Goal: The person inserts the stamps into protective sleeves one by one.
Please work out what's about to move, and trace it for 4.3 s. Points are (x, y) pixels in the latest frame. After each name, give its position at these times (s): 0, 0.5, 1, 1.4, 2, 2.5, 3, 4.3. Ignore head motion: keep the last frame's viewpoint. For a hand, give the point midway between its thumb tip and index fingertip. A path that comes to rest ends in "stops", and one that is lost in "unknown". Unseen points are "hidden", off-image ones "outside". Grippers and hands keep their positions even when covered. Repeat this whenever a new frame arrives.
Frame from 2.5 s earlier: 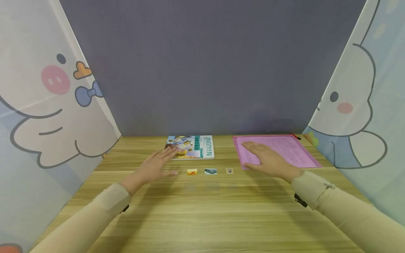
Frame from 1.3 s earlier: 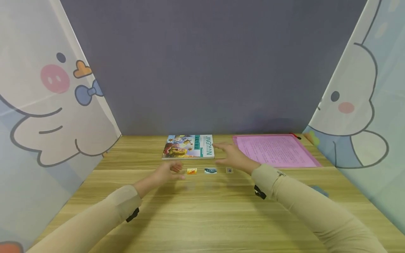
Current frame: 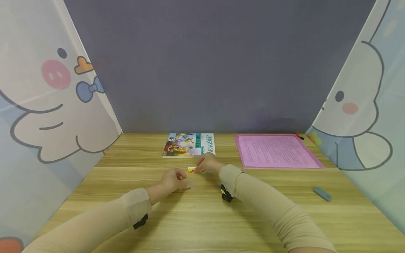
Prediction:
orange and yellow stamp: (192, 170) (193, 169) (193, 168) (193, 167) (194, 160) (195, 152) (201, 144) (217, 128)
clear plastic stamp sleeve: (191, 186) (191, 186) (191, 185) (190, 185) (187, 181) (189, 168) (194, 151) (203, 133)
left hand: (186, 187) (186, 188) (186, 189) (186, 189) (184, 182) (187, 172) (189, 157) (204, 138)
right hand: (194, 171) (194, 173) (195, 172) (195, 170) (196, 162) (197, 153) (202, 144) (219, 129)

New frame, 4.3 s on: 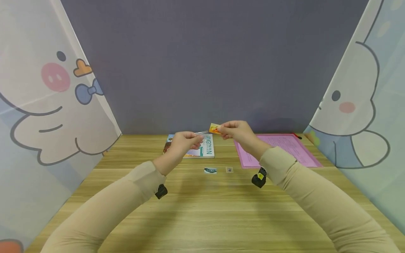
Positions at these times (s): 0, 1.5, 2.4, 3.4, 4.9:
orange and yellow stamp: (215, 129) (215, 132) (217, 135) stops
clear plastic stamp sleeve: (202, 134) (205, 132) (209, 135) (211, 137) (213, 136)
left hand: (202, 138) (205, 136) (209, 137) (210, 138) (213, 137)

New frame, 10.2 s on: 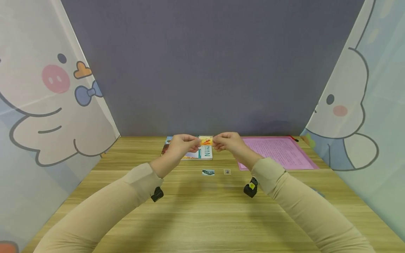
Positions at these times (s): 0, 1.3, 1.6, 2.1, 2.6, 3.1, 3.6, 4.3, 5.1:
orange and yellow stamp: (206, 141) (194, 147) (192, 149) (189, 157) (187, 165) (185, 171) stops
clear plastic stamp sleeve: (206, 141) (194, 147) (192, 149) (189, 157) (187, 165) (185, 171) stops
left hand: (200, 142) (186, 149) (184, 151) (181, 157) (179, 168) (177, 174) stops
right hand: (211, 141) (198, 149) (196, 152) (193, 160) (191, 169) (189, 175) stops

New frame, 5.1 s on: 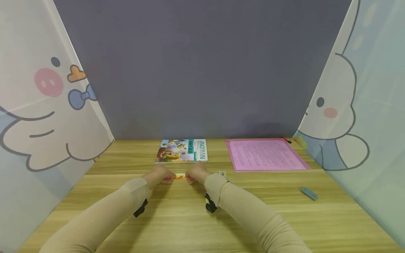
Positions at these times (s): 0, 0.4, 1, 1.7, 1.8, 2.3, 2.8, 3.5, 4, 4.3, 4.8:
left hand: (172, 179) (171, 180) (181, 182) (194, 190) (195, 190) (197, 192) (198, 191) (200, 193) stops
right hand: (184, 180) (186, 175) (198, 167) (204, 175) (205, 176) (206, 177) (206, 178) (206, 178) (205, 178) stops

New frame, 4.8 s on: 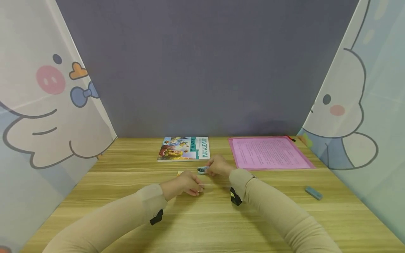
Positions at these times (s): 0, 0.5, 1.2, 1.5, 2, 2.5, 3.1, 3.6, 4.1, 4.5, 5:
teal and white stamp: (203, 170) (205, 164) (209, 152) (212, 147) (218, 142) (220, 139) (218, 140) (218, 141) (217, 141) (217, 142) (215, 144)
clear plastic stamp sleeve: (206, 187) (205, 183) (204, 164) (203, 155) (204, 146) stops
left hand: (202, 193) (201, 185) (202, 168) (202, 159) (205, 151) stops
right hand: (205, 174) (207, 167) (212, 155) (214, 150) (220, 145) (221, 142) (219, 144) (219, 144) (218, 144) (218, 146) (217, 149)

